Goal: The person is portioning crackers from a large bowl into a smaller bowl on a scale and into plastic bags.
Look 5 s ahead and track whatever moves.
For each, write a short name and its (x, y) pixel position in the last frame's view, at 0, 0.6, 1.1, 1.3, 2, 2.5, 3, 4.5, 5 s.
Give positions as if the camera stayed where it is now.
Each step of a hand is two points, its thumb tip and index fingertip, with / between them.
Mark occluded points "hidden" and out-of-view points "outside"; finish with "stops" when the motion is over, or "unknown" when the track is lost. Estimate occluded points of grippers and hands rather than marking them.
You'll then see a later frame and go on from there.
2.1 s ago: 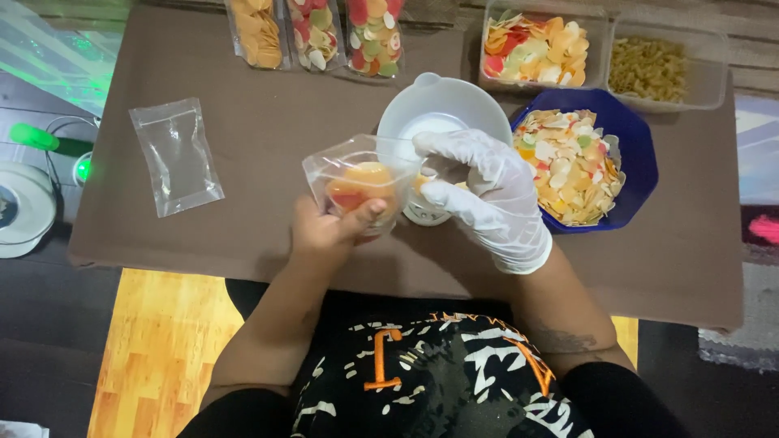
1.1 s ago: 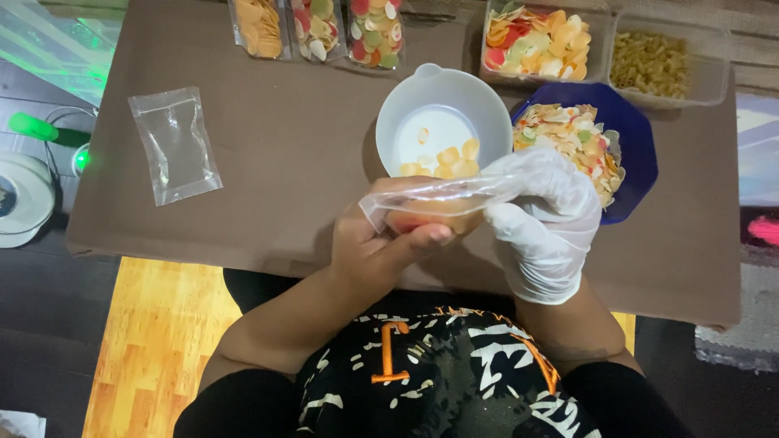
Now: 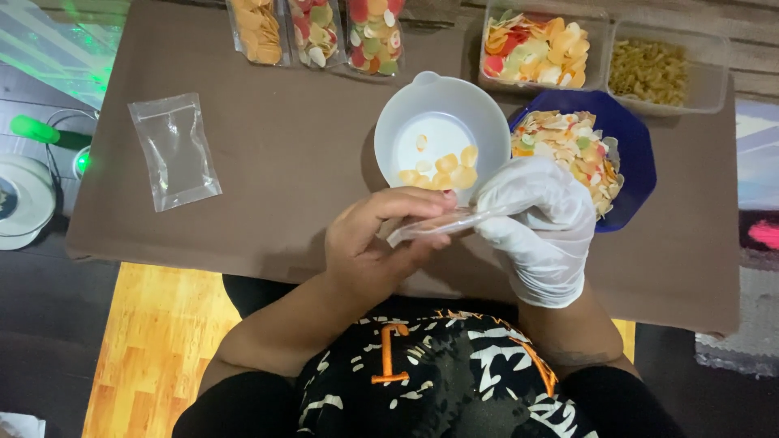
clear zip bag of colorful crackers: (441, 224) (451, 230) (458, 241) (462, 243) (452, 255) (453, 254) (439, 246) (417, 248) (420, 250)
left hand: (452, 238)/(442, 209) (459, 234)/(452, 213) (454, 245)/(452, 227) (456, 252)/(458, 230) (455, 259)/(450, 234) (463, 248)/(462, 238) (452, 243)/(446, 230) (425, 256)/(424, 252) (397, 260)/(409, 251)
right hand: (470, 224)/(486, 206) (457, 230)/(473, 215) (472, 249)/(465, 218) (466, 247)/(478, 221) (467, 240)/(486, 233) (456, 238)/(475, 224) (458, 241)/(467, 216) (445, 254)/(442, 244) (457, 260)/(456, 242)

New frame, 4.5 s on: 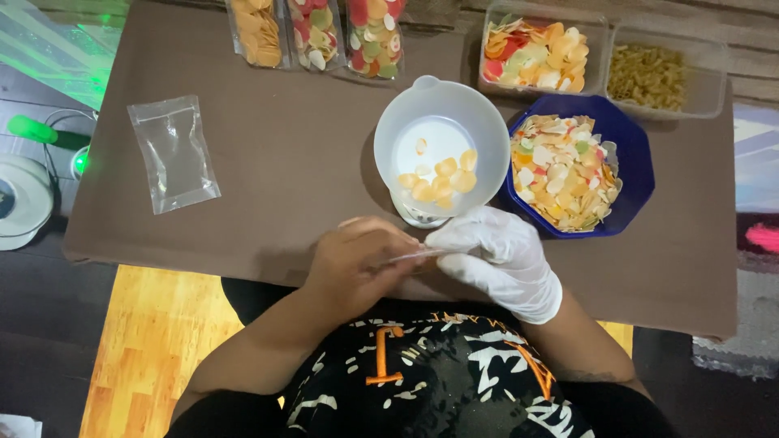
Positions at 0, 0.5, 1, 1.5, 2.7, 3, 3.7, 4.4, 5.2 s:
clear zip bag of colorful crackers: (414, 257) (417, 259) (396, 253) (312, 53) (344, 24) (338, 35) stops
empty clear zip bag: (173, 155) (173, 155) (173, 155) (173, 155) (173, 155) (173, 155) (181, 136) (391, 228) (429, 270)
left hand: (423, 262)/(422, 257) (395, 266)/(407, 256) (375, 270)/(374, 235) (302, 58)/(302, 41) (344, 71)/(308, 30) (345, 84)/(309, 45) (196, 117)/(114, 101) (397, 278)/(395, 155) (437, 305)/(455, 216)
right hand: (443, 259)/(439, 249) (455, 266)/(454, 247) (462, 252)/(456, 228) (509, 237)/(505, 217) (523, 231)/(522, 212) (518, 229)/(520, 211) (580, 206)/(590, 183) (487, 234)/(483, 205) (429, 269)/(427, 259)

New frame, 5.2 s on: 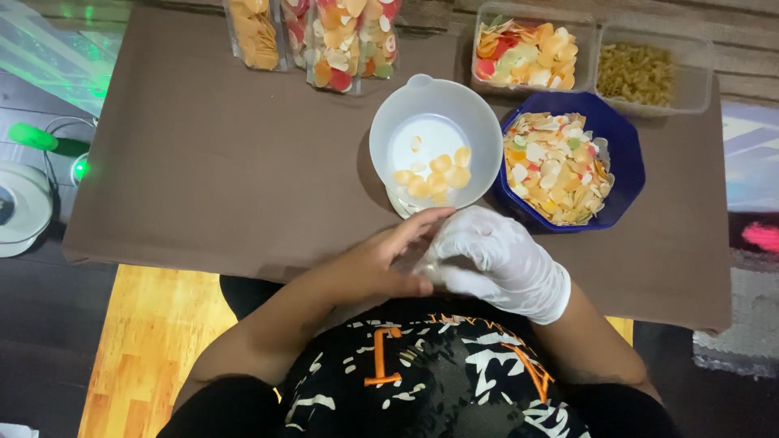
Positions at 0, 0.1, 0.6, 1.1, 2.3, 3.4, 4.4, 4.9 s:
empty clear zip bag: (424, 262) (420, 265) (407, 260) (412, 265) (308, 22) (331, 62) stops
left hand: (432, 297)/(450, 213) (436, 305)/(453, 217) (430, 300)/(425, 239) (418, 276)/(414, 261) (327, 61)/(272, 36) (355, 94)/(321, 79) (357, 99)/(316, 76) (359, 89)/(324, 73)
right hand: (425, 263)/(422, 253) (423, 275)/(428, 269) (419, 288)/(425, 283) (430, 272)/(424, 251) (577, 126)/(576, 120) (563, 121)/(559, 113) (453, 131)/(457, 121) (553, 106)/(551, 91)

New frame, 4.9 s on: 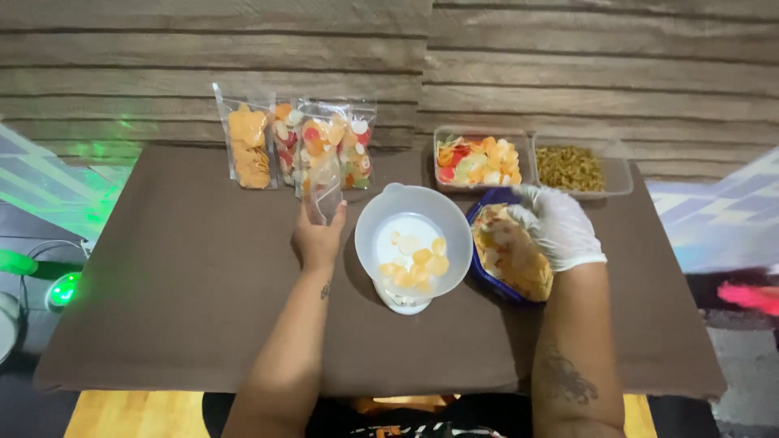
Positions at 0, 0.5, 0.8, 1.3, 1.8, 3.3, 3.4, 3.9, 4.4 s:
right hand: (513, 208)/(508, 197) (485, 248)/(484, 225) (492, 245)/(488, 231) (493, 250)/(489, 242) (493, 237)/(490, 234) (510, 248)/(503, 237) (512, 254)/(508, 239) (520, 215)/(520, 210) (501, 206)/(496, 188)

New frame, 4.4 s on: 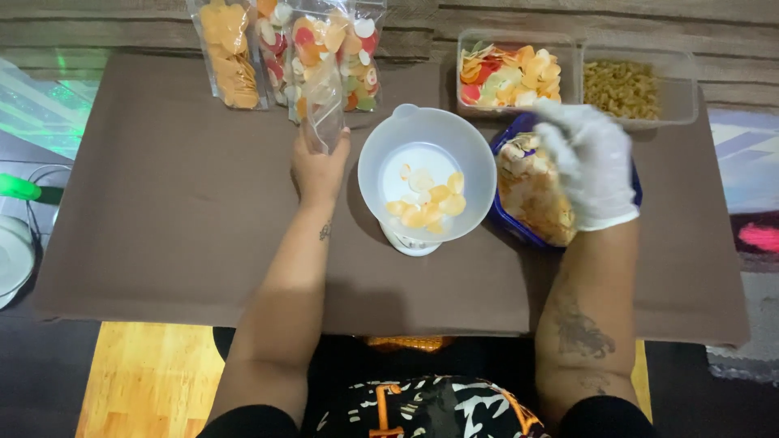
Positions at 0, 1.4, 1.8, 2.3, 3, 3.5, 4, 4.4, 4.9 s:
right hand: (535, 130)/(530, 107) (540, 140)/(540, 134) (523, 138)/(514, 121) (515, 201)/(521, 190) (517, 181)/(525, 177) (479, 149)/(494, 134) (451, 174)/(448, 156) (567, 168)/(556, 160) (552, 167)/(557, 173)

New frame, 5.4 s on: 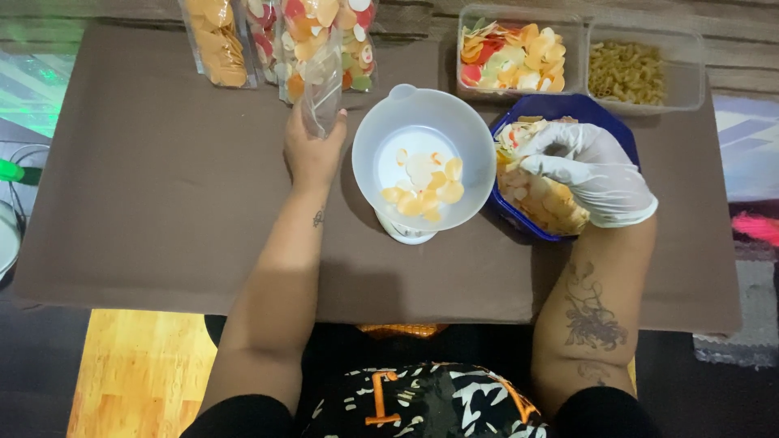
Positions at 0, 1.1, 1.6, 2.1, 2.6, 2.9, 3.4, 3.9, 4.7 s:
right hand: (527, 162)/(522, 157) (494, 185)/(497, 165) (476, 158)/(478, 118) (526, 177)/(522, 151) (516, 177)/(520, 163) (532, 147)/(530, 148) (507, 152)/(496, 131) (548, 163)/(542, 160) (532, 140)/(533, 141)

